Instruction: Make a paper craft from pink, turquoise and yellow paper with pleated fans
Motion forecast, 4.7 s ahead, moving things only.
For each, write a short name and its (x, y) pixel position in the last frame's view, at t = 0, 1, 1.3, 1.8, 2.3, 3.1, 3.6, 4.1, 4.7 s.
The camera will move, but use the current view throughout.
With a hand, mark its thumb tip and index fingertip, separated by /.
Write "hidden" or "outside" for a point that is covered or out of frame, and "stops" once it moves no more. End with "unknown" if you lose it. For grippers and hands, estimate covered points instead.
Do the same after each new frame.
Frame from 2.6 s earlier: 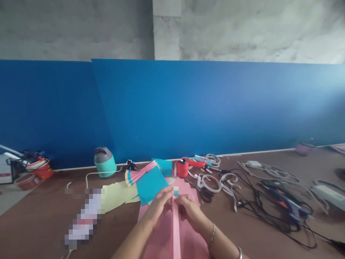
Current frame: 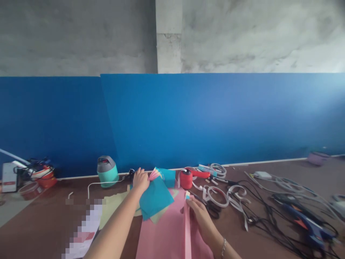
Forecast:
pleated pink paper fan with turquoise and yellow tips: (188, 229) (185, 235) (187, 232) (186, 230) (184, 231) (183, 220) (183, 218) (187, 210) (186, 226)
pleated pink paper fan with turquoise and yellow tips: (148, 178) (165, 204) (175, 219) (172, 218) (179, 223) (178, 224) (179, 224) (177, 216) (170, 207)
right hand: (186, 198)/(185, 207) (184, 199)/(187, 209) (188, 196)/(191, 204) (189, 198)/(190, 202) (185, 199)/(188, 207) (184, 204)/(176, 212) (184, 206)/(179, 214) (182, 200)/(184, 212) (188, 197)/(183, 203)

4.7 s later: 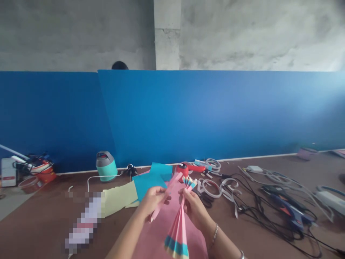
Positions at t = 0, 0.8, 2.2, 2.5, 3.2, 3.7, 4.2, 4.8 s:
pleated pink paper fan with turquoise and yellow tips: (181, 214) (183, 196) (185, 195) (185, 196) (171, 192) (178, 186) (173, 189) (173, 189)
pleated pink paper fan with turquoise and yellow tips: (166, 196) (177, 202) (180, 191) (180, 191) (167, 189) (175, 183) (170, 188) (170, 188)
left hand: (172, 192)/(170, 195) (180, 200)/(183, 196) (175, 196)/(179, 199) (176, 196)/(180, 199) (163, 193)/(170, 199) (166, 185)/(158, 177) (175, 188)/(176, 186) (172, 187)/(175, 186)
right hand: (183, 189)/(179, 195) (184, 189)/(183, 192) (180, 197)/(178, 192) (180, 198)/(178, 200) (179, 199)/(175, 190) (184, 193)/(184, 198) (179, 198)/(173, 193) (176, 199)/(172, 192)

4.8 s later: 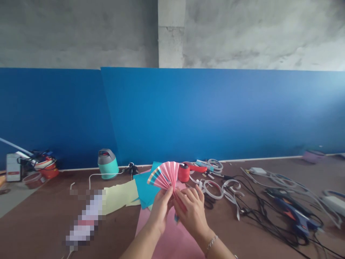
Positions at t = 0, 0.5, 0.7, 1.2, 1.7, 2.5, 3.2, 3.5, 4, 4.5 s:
pleated pink paper fan with turquoise and yellow tips: (174, 189) (172, 197) (172, 197) (171, 206) (172, 205) (169, 207) (169, 206) (169, 206) (162, 202) (161, 214)
pleated pink paper fan with turquoise and yellow tips: (171, 188) (170, 196) (170, 197) (169, 205) (169, 204) (167, 206) (167, 206) (167, 206) (161, 203) (159, 214)
left hand: (173, 187)/(176, 186) (172, 193)/(178, 188) (171, 192)/(175, 187) (167, 183)/(166, 184) (167, 180)/(169, 179) (159, 172)/(165, 177) (166, 178)/(170, 180) (165, 177)/(170, 180) (149, 170)/(151, 174) (151, 172)/(151, 178)
right hand: (177, 199)/(173, 192) (175, 200)/(173, 206) (173, 200)/(172, 207) (171, 209)/(170, 215) (173, 210)/(172, 214) (170, 212)/(173, 217) (170, 211)/(171, 217) (170, 210)/(171, 217) (175, 205)/(165, 206) (170, 225)/(167, 223)

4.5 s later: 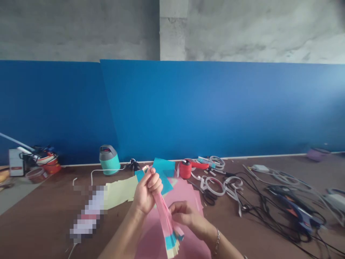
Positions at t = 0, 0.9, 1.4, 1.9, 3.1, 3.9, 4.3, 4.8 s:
pleated pink paper fan with turquoise and yellow tips: (163, 210) (157, 199) (156, 199) (154, 197) (163, 201) (179, 192) stops
pleated pink paper fan with turquoise and yellow tips: (161, 210) (155, 199) (155, 200) (153, 198) (162, 202) (177, 192) stops
left hand: (152, 168)/(153, 174) (143, 170)/(143, 170) (145, 167)/(146, 170) (142, 166)/(142, 169) (154, 169)/(155, 175) (180, 193)/(182, 188) (177, 195)/(179, 195) (181, 192)/(181, 193)
right hand: (172, 221)/(169, 218) (167, 216)/(168, 205) (167, 218)/(164, 219) (167, 216)/(169, 217) (166, 207)/(165, 205) (180, 193)/(178, 198) (181, 195)/(178, 201) (181, 192)/(179, 197)

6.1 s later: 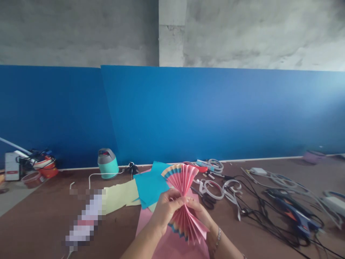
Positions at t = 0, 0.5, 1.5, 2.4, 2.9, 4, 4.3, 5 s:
pleated pink paper fan with turquoise and yellow tips: (186, 200) (186, 200) (181, 193) (181, 197) (172, 214) (171, 220) (165, 213) (173, 231)
pleated pink paper fan with turquoise and yellow tips: (181, 199) (181, 199) (176, 192) (143, 199) (142, 194) stops
white double-sided tape roll: (214, 190) (214, 190) (214, 190) (214, 190) (214, 190) (214, 190) (213, 188) (184, 186)
left hand: (188, 197)/(182, 204) (188, 198)/(181, 205) (183, 192)/(181, 195) (148, 180)/(140, 171) (162, 209)/(165, 208) (149, 215)/(147, 217) (141, 206)/(145, 208) (169, 195)/(173, 187)
right hand: (184, 199)/(176, 207) (184, 200)/(178, 208) (181, 196)/(179, 198) (180, 196)/(179, 201) (178, 218)/(174, 225) (191, 212)/(190, 212) (215, 195)/(210, 191) (181, 193)/(179, 195)

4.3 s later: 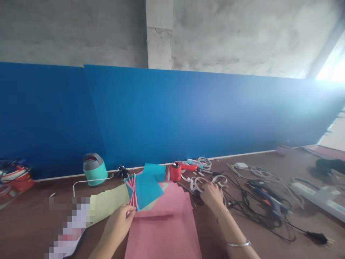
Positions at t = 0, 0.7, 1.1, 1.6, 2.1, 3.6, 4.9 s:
pleated pink paper fan with turquoise and yellow tips: (157, 214) (164, 230) stops
white double-sided tape roll: (203, 185) (175, 184) (174, 186) (176, 190) (181, 193) (193, 211) (199, 210)
left hand: (133, 210)/(138, 211) (161, 196)/(165, 187) (167, 193)/(171, 191) (143, 175)/(142, 178) (134, 183)/(132, 186) (138, 218)/(137, 225) (138, 223)/(136, 233)
right hand: (205, 191)/(200, 188) (173, 193)/(171, 195) (171, 197)/(169, 199) (178, 189)/(176, 196) (180, 194)/(180, 202) (193, 216)/(188, 215) (200, 217)/(193, 213)

